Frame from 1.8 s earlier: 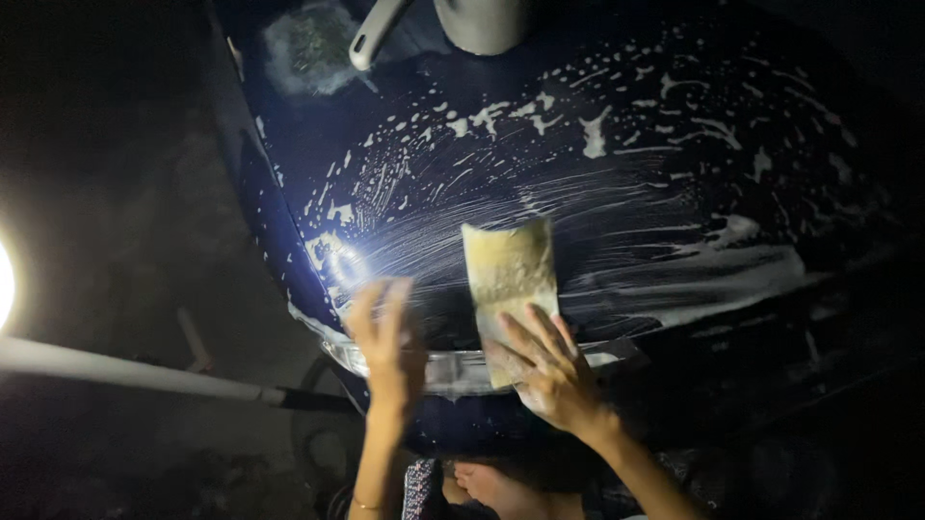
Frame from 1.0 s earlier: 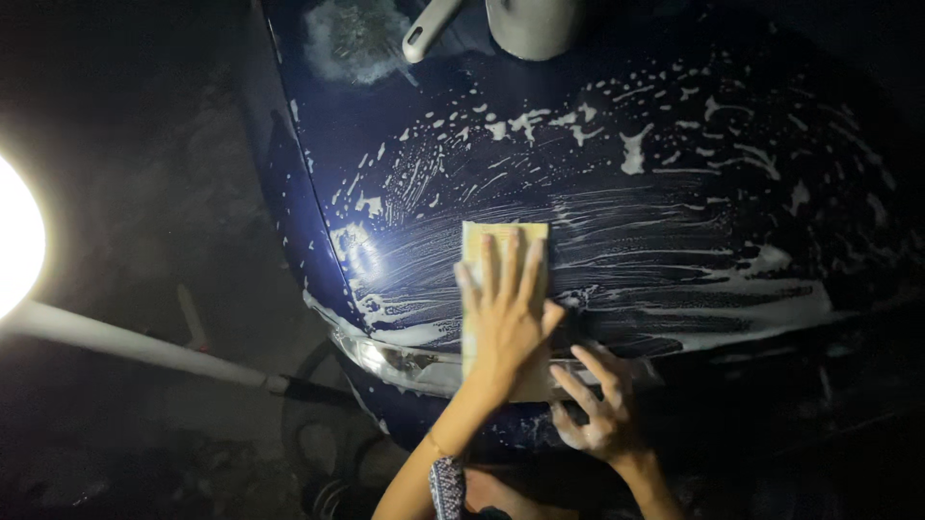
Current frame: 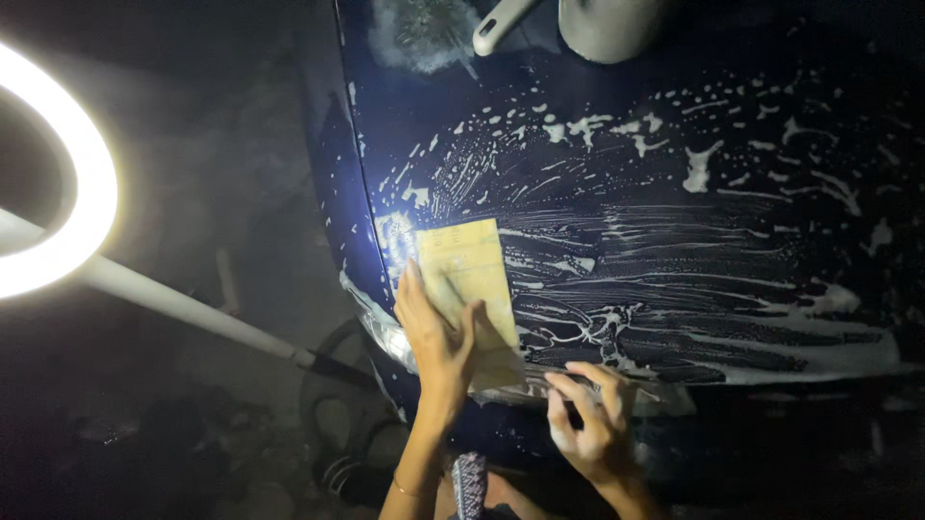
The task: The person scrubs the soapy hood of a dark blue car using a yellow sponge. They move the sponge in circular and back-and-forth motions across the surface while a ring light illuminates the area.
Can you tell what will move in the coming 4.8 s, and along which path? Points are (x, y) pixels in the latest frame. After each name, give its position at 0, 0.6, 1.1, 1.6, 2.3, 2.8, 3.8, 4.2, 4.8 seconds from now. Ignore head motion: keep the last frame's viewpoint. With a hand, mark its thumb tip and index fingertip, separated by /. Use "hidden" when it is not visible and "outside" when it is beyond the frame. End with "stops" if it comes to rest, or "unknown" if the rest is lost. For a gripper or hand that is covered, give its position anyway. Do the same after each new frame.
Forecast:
flat yellow sponge: (468, 305) (636, 293) (679, 284) (739, 270) (615, 287) (600, 303) (583, 308) (698, 312) (602, 351)
left hand: (478, 299)/(408, 263) (548, 329)/(535, 283) (547, 317)/(535, 281) (515, 312)/(498, 277) (543, 327)/(537, 287) (546, 320)/(526, 278) (509, 322)/(499, 278) (499, 314)/(481, 276) (496, 310)/(478, 273)
right hand: (556, 387)/(552, 375) (606, 300)/(604, 263) (654, 299)/(635, 252) (698, 271)/(712, 213) (588, 298)/(591, 239) (581, 316)/(578, 262) (561, 323)/(568, 264) (654, 316)/(678, 276) (587, 354)/(599, 312)

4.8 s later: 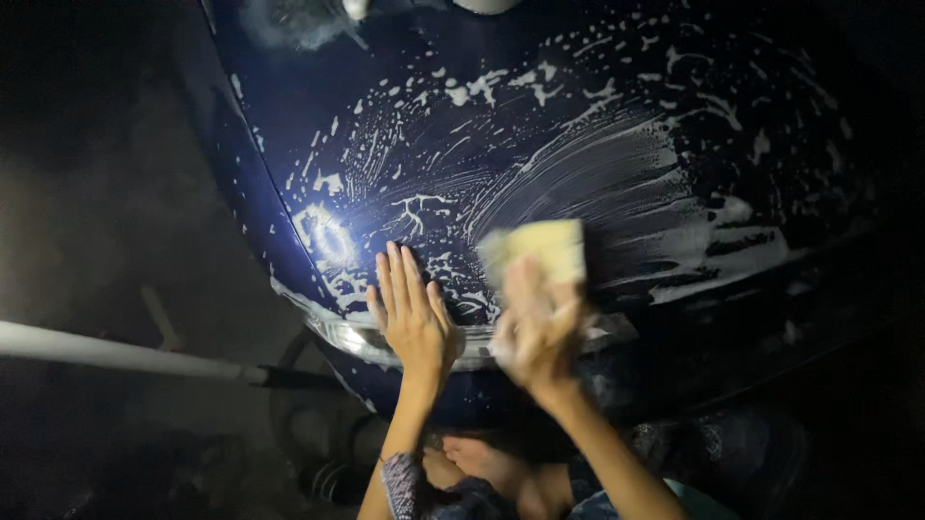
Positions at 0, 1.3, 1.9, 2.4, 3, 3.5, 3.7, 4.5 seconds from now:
flat yellow sponge: (538, 298) (635, 221) (656, 176) (560, 224) (644, 217) (635, 251) (662, 248) (613, 291)
left hand: (431, 280)/(405, 247) (440, 284)/(413, 249) (443, 284)/(421, 247) (430, 289)/(401, 261) (436, 291)/(410, 257) (434, 288)/(414, 253) (441, 288)/(415, 251) (509, 325)/(493, 295)
right hand: (525, 304)/(528, 261) (598, 236)/(598, 195) (610, 181)/(617, 143) (527, 235)/(523, 195) (597, 227)/(601, 185) (600, 265)/(597, 228) (621, 251)/(635, 210) (593, 313)/(589, 270)

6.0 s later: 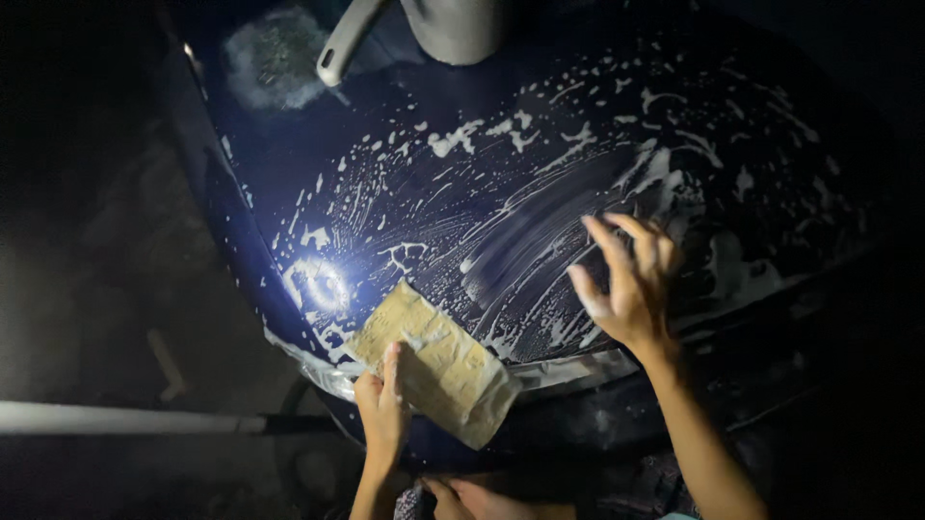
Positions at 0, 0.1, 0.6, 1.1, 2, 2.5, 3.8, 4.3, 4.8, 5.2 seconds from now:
flat yellow sponge: (435, 364) (435, 364) (436, 363) (436, 362) (525, 322) (542, 246) (467, 301) (530, 324) (775, 248) (634, 244)
left hand: (392, 350)/(385, 394) (392, 352)/(385, 395) (396, 354)/(387, 402) (397, 353)/(388, 404) (466, 322)/(476, 364) (443, 310)/(452, 288) (420, 378)/(422, 350) (434, 378)/(434, 341) (477, 364)/(480, 325) (531, 359)/(507, 308)
right hand: (573, 263)/(586, 222) (538, 275)/(545, 225) (554, 361)/(566, 310) (513, 250)/(542, 195) (490, 364)/(482, 305) (527, 262)/(530, 204) (476, 316)/(434, 270) (542, 288)/(540, 249) (741, 246)/(757, 230) (601, 255)/(609, 219)

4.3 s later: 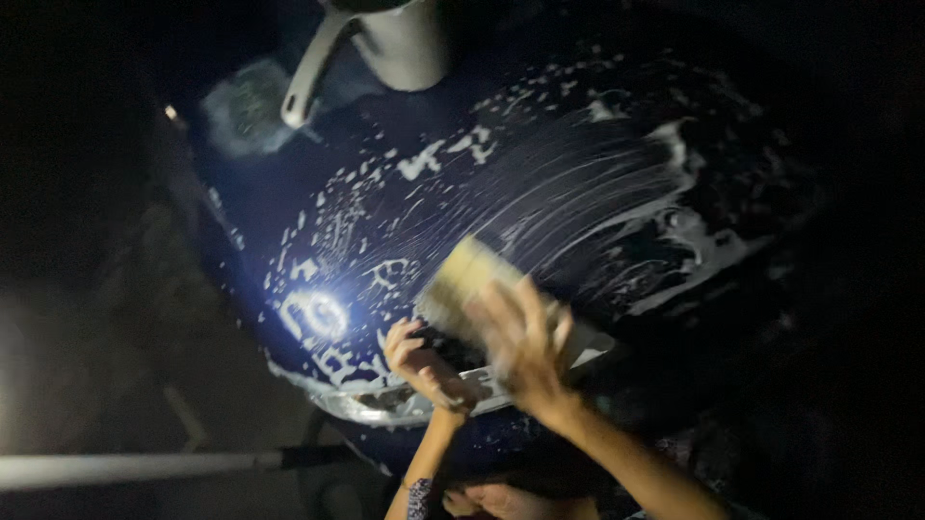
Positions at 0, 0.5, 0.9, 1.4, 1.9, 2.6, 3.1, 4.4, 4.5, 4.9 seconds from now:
flat yellow sponge: (510, 315) (735, 214) (600, 228) (519, 246) (453, 221) (428, 202) (364, 206) (295, 326) (307, 311) (333, 315)
left hand: (425, 377)/(423, 344) (463, 358)/(463, 323) (514, 347)/(486, 303) (521, 325)/(457, 271) (437, 265)/(401, 236) (416, 276)/(392, 251) (393, 328)/(375, 309) (319, 382)/(299, 371) (324, 380)/(295, 370) (322, 380)/(271, 382)
right hand: (517, 281)/(509, 244) (703, 216)/(716, 199) (573, 244)/(573, 208) (506, 264)/(492, 245) (436, 226)/(432, 202) (411, 212)/(399, 194) (344, 224)/(339, 212) (290, 343)/(265, 346) (301, 323)/(276, 319) (331, 317)/(303, 292)

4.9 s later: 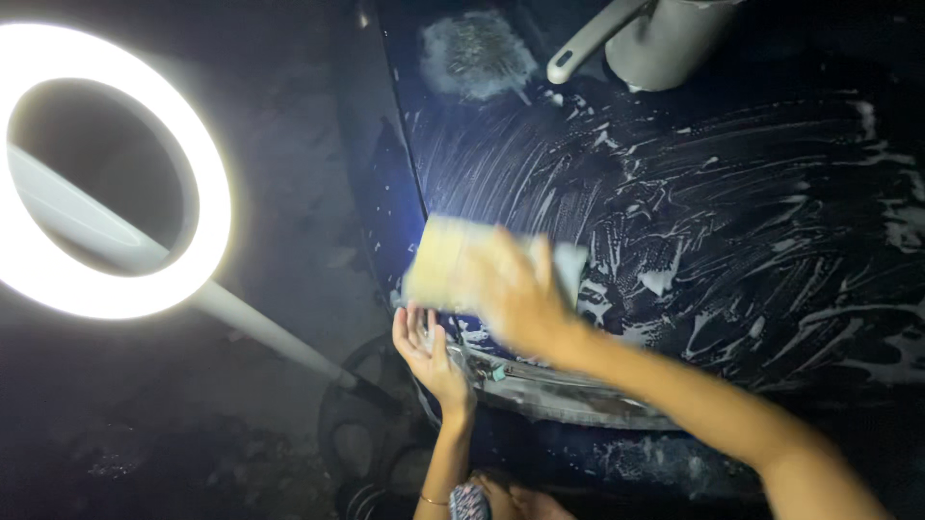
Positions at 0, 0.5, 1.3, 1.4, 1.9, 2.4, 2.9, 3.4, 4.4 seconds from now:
flat yellow sponge: (493, 272) (581, 235) (677, 328) (794, 289) (661, 320) (483, 317) outside (535, 313) (569, 255)
left hand: (444, 328)/(397, 311) (454, 321)/(413, 303) (494, 310)/(471, 285) (493, 311)/(469, 285) (459, 329)/(446, 295) (395, 343)/(408, 316) (486, 329)/(460, 298) (472, 328)/(447, 300) (463, 332)/(445, 300)
right hand: (488, 273)/(476, 239) (558, 257)/(551, 235) (663, 324)/(665, 293) (766, 301)/(791, 273) (658, 330)/(663, 300) (470, 329)/(445, 303) (907, 264)/(920, 250) (526, 335)/(502, 300) (548, 273)/(522, 244)

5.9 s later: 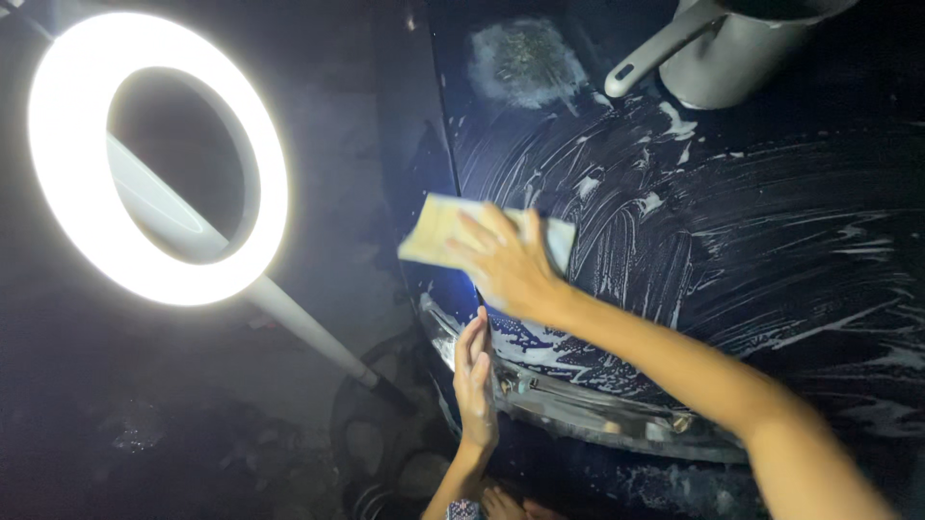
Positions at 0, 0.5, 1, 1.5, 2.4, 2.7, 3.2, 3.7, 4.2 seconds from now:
flat yellow sponge: (487, 238) (531, 260) (547, 298) outside outside outside (846, 325) (853, 229) outside
left hand: (485, 354)/(481, 320) (469, 357)/(475, 328) (425, 370)/(429, 347) (474, 371)/(475, 349) (644, 343)/(641, 317) (655, 337)/(657, 308) (660, 334)/(661, 303) (650, 329)/(656, 295) (633, 336)/(637, 298)
right hand: (488, 249)/(447, 238) (517, 261)/(541, 227) (539, 300)/(528, 269) outside outside outside (803, 344)/(814, 301) (826, 237)/(839, 201) (890, 151)/(888, 153)

